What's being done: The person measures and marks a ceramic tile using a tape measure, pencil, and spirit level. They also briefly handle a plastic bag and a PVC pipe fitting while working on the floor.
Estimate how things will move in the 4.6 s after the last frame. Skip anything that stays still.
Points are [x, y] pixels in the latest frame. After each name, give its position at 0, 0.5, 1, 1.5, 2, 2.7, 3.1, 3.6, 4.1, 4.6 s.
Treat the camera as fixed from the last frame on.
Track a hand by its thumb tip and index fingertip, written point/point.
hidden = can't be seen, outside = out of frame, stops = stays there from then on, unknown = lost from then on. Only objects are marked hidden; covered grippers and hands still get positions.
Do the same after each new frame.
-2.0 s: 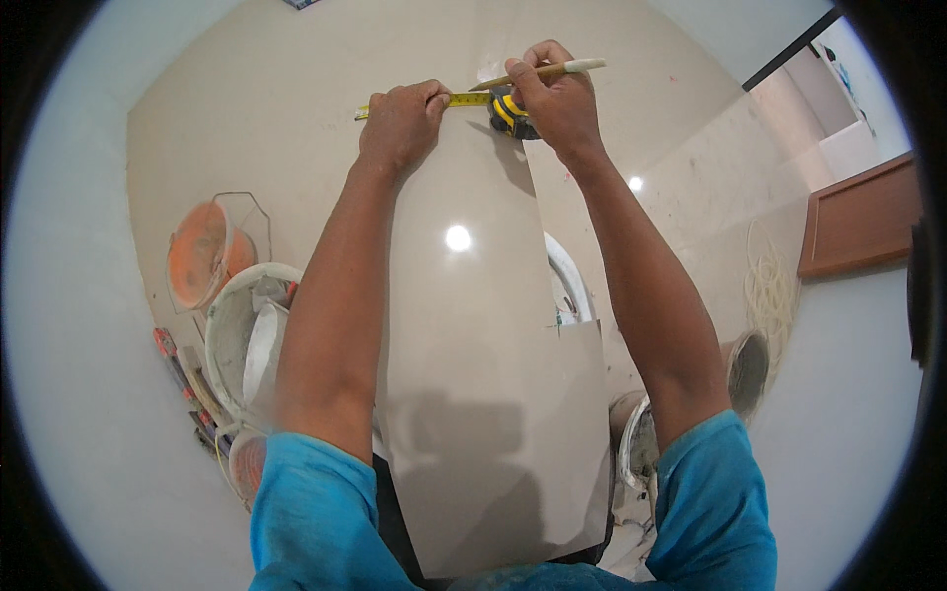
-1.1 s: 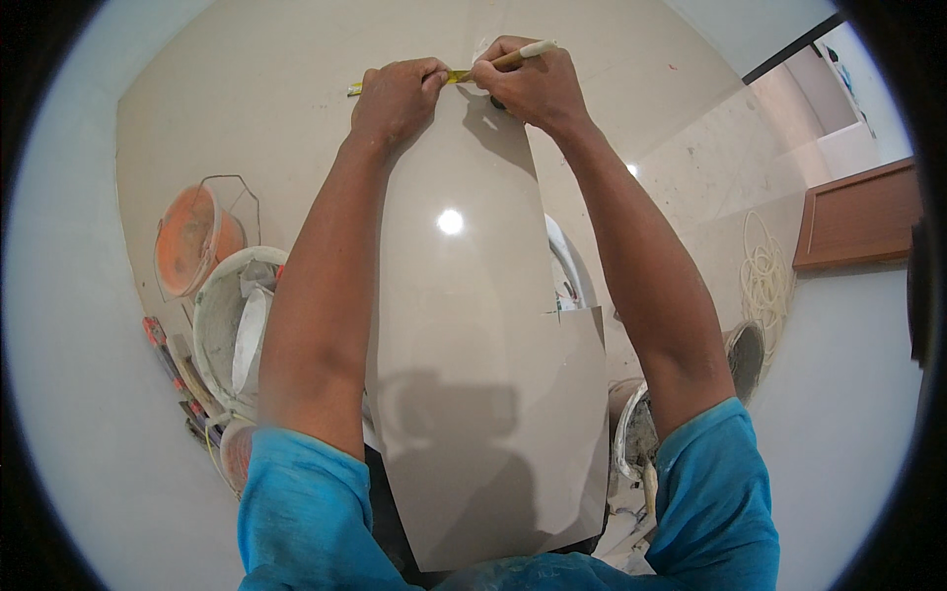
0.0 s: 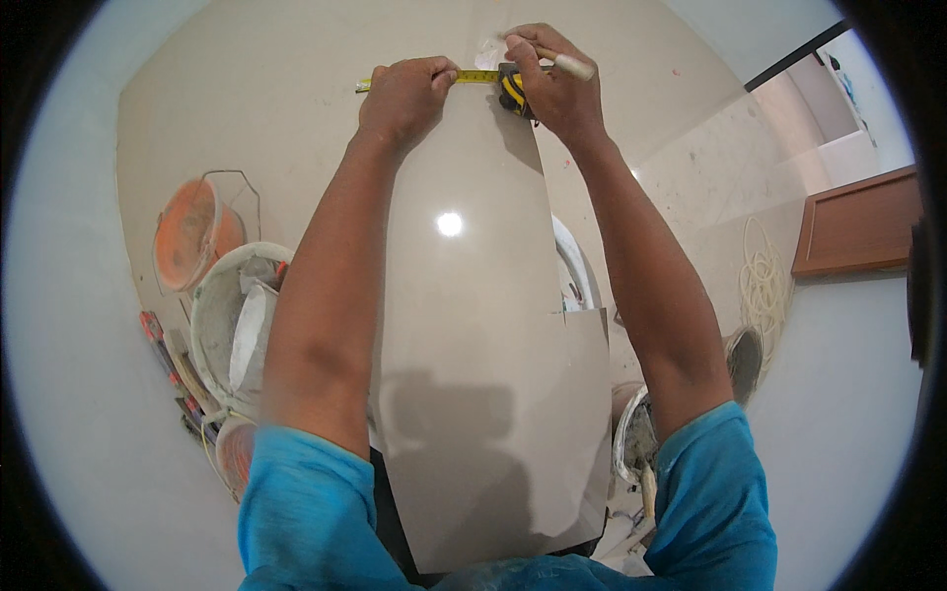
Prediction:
yellow and black tape measure: [513, 90] [562, 106] [597, 476] [599, 496] [622, 494] [638, 481] [643, 489] [652, 482] [653, 488] [653, 492]
wooden pencil with white end: [552, 58] [564, 110] [598, 479] [598, 496] [621, 490] [645, 476] [674, 489] [579, 546] stops
left hand: [446, 73]/[442, 74] [419, 93]/[401, 84] [406, 496]/[403, 489] [407, 509]/[402, 503] [394, 511]/[395, 505] [616, 482]/[629, 462] [625, 480]/[637, 459] [627, 506]/[617, 493] [624, 514]/[615, 498] [623, 516]/[615, 499]
right hand: [498, 53]/[502, 45] [545, 112]/[550, 86] [580, 482]/[583, 467] [582, 494]/[586, 484] [604, 488]/[609, 477] [617, 477]/[637, 451] [659, 489]/[667, 451] [567, 538]/[570, 539] [561, 539]/[566, 535] [557, 537]/[565, 537]

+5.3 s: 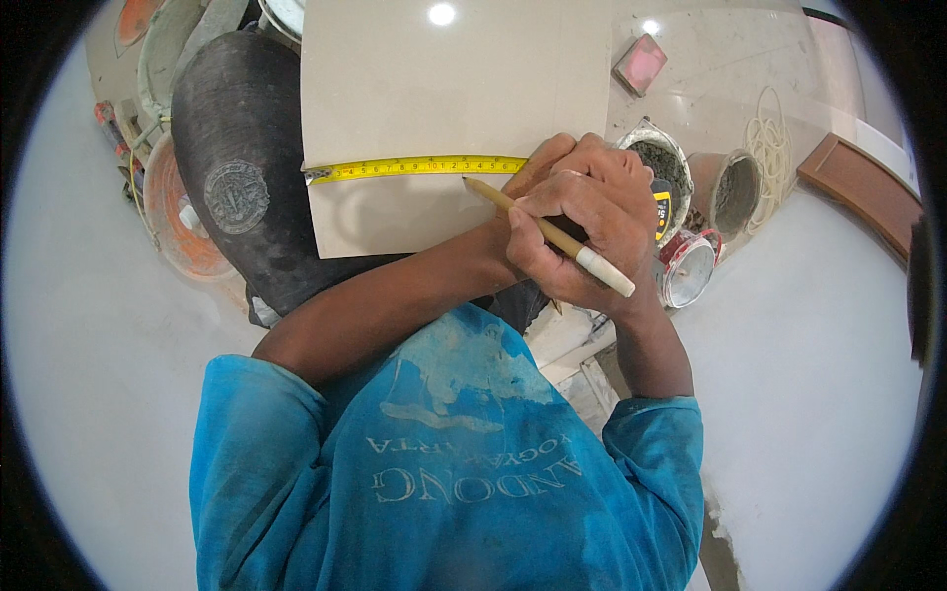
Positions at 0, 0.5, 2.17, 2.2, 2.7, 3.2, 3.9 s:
yellow and black tape measure: [657, 207] [642, 214] [380, 411] [362, 405] [359, 360] [360, 335] [332, 330]
wooden pencil with white end: [549, 235] [705, 200] hidden hidden outside outside hidden
left hand: [617, 240]/[610, 207] [607, 202]/[619, 175] [414, 301]/[443, 291] [384, 300]/[411, 296] [354, 285]/[387, 298] [353, 261]/[387, 273] [352, 249]/[381, 269]
right hand: [520, 224]/[534, 211] [681, 198]/[671, 168] unknown

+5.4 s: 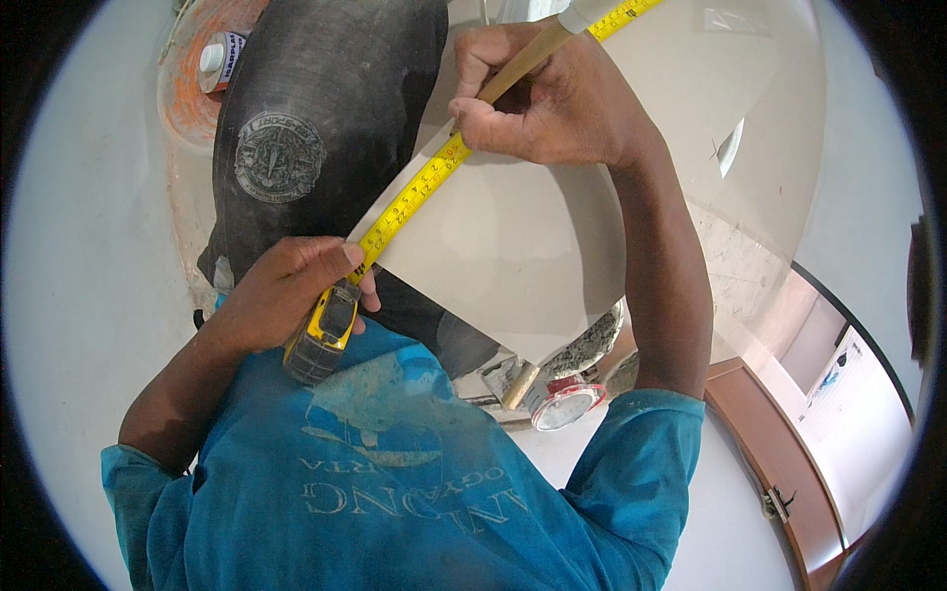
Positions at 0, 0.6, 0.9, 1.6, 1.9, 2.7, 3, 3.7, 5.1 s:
yellow and black tape measure: [324, 332] [322, 330] [324, 348] [406, 385] [406, 389] [426, 385] [428, 383] [409, 383] [457, 371]
wooden pencil with white end: [525, 62] [522, 62] [698, 74] [704, 97] [701, 99] [717, 124] [720, 127] [658, 173] [718, 354]
left hand: [356, 242]/[367, 285] [357, 238]/[369, 283] [358, 253]/[367, 301] [428, 302]/[423, 335] [434, 307]/[428, 336] [455, 308]/[450, 336] [453, 307]/[446, 336] [454, 312]/[445, 348] [536, 318]/[497, 334]
right hand: [467, 118]/[502, 105] [460, 114]/[492, 110] outside [692, 69]/[714, 72] [688, 73]/[710, 78] [723, 87]/[736, 87] [727, 85]/[739, 83] [583, 216]/[595, 212] [749, 327]/[738, 292]

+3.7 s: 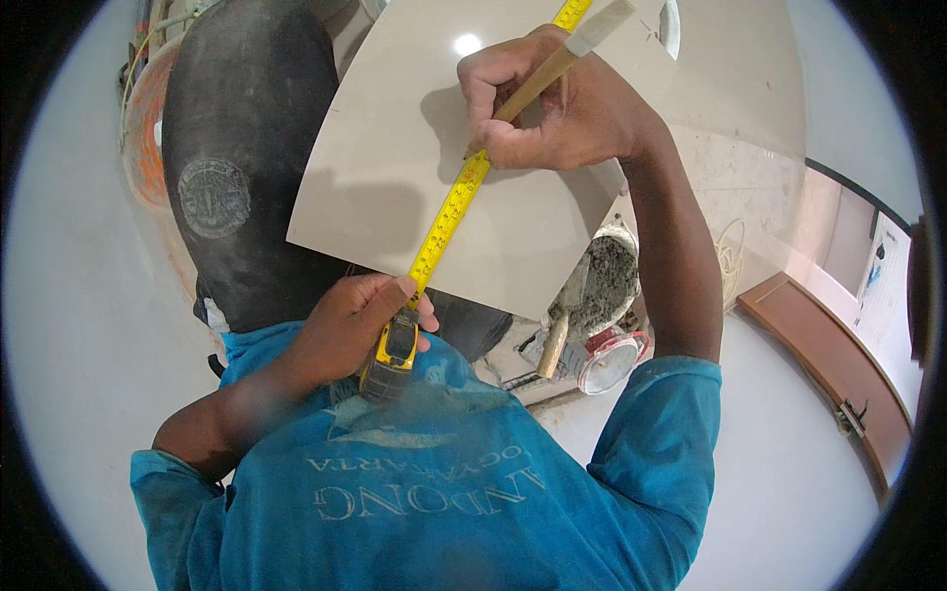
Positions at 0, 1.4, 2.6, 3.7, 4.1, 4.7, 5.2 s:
yellow and black tape measure: [391, 358] [400, 322] [564, 434] [472, 373] [475, 376] [463, 365] [461, 364]
wooden pencil with white end: [547, 74] [710, 249] [560, 458] [337, 407] [340, 407] [330, 408] [330, 406]
left hand: [412, 280]/[422, 318] [467, 256]/[452, 288] unknown
right hand: [483, 144]/[502, 137] [731, 204]/[711, 173] [566, 461]/[568, 440] [348, 409]/[347, 405] [351, 410]/[352, 407] [342, 408]/[341, 403] [342, 408]/[339, 403]

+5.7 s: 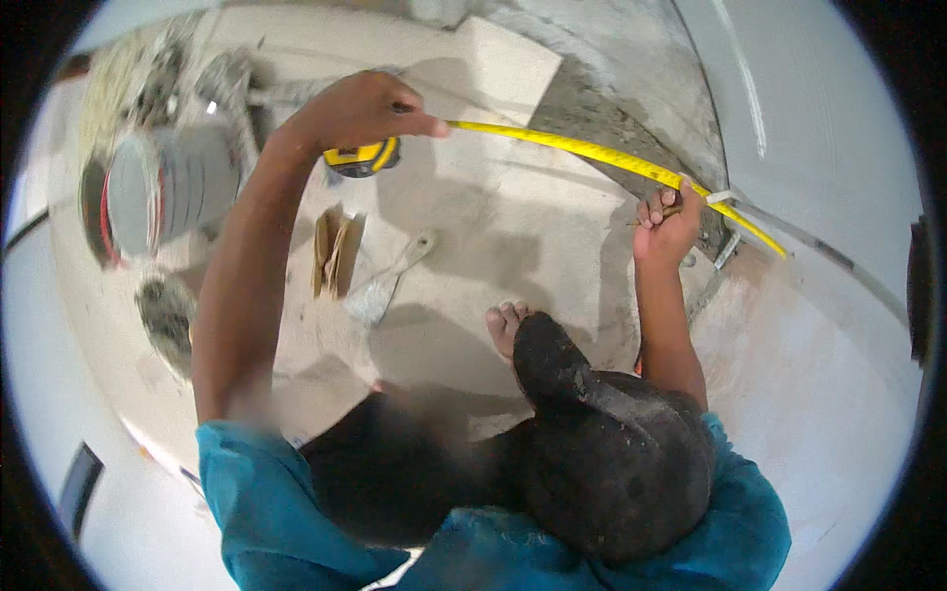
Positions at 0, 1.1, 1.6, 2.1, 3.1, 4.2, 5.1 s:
yellow and black tape measure: [363, 155] [302, 297] [288, 333] stops
wooden pencil with white end: [688, 205] [404, 235] [384, 218] [331, 266] [253, 349] [257, 333] outside
red and grey spirit level: hidden hidden hidden [411, 589] [450, 521] [451, 523] outside
left hand: [445, 129]/[408, 129] [287, 264]/[283, 265] [319, 331]/[313, 327] [266, 421]/[259, 407] [477, 486]/[480, 495] [470, 493]/[483, 509] outside
right hand: [683, 181]/[676, 179] [429, 243]/[405, 230] [384, 224]/[366, 202] [141, 386]/[151, 355] [267, 358]/[251, 337] [272, 336]/[262, 327] outside

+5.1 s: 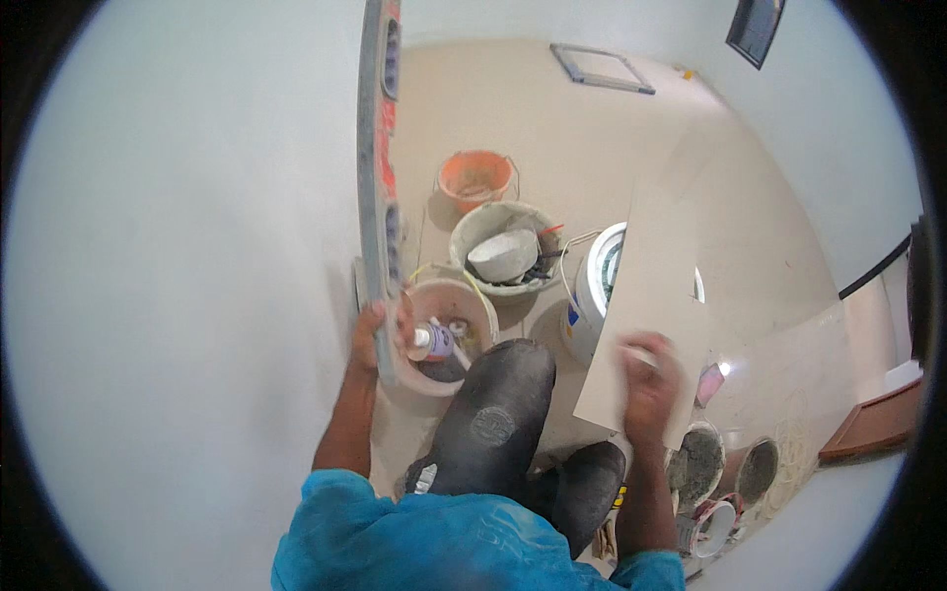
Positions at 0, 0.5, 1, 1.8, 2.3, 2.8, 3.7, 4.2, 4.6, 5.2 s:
wooden pencil with white end: [641, 358] [484, 310] [459, 302] [384, 359] [388, 342] [464, 268] [586, 511] [604, 480] [607, 471] [612, 469]
red and grey spirit level: [382, 148] [472, 192] [441, 217] [404, 307] [361, 253] [453, 190] [593, 319] [629, 299] [634, 296] [638, 297]
left hand: [374, 302]/[404, 287] [406, 351]/[425, 306] [389, 282]/[395, 207] unknown
right hand: [622, 356]/[623, 348] [446, 316]/[465, 285] [452, 316]/[486, 291] [410, 378]/[436, 346] [408, 362]/[441, 322] [449, 275]/[482, 256] [568, 506]/[587, 472] [579, 462]/[595, 450] [590, 458]/[608, 441] [598, 453]/[613, 441]

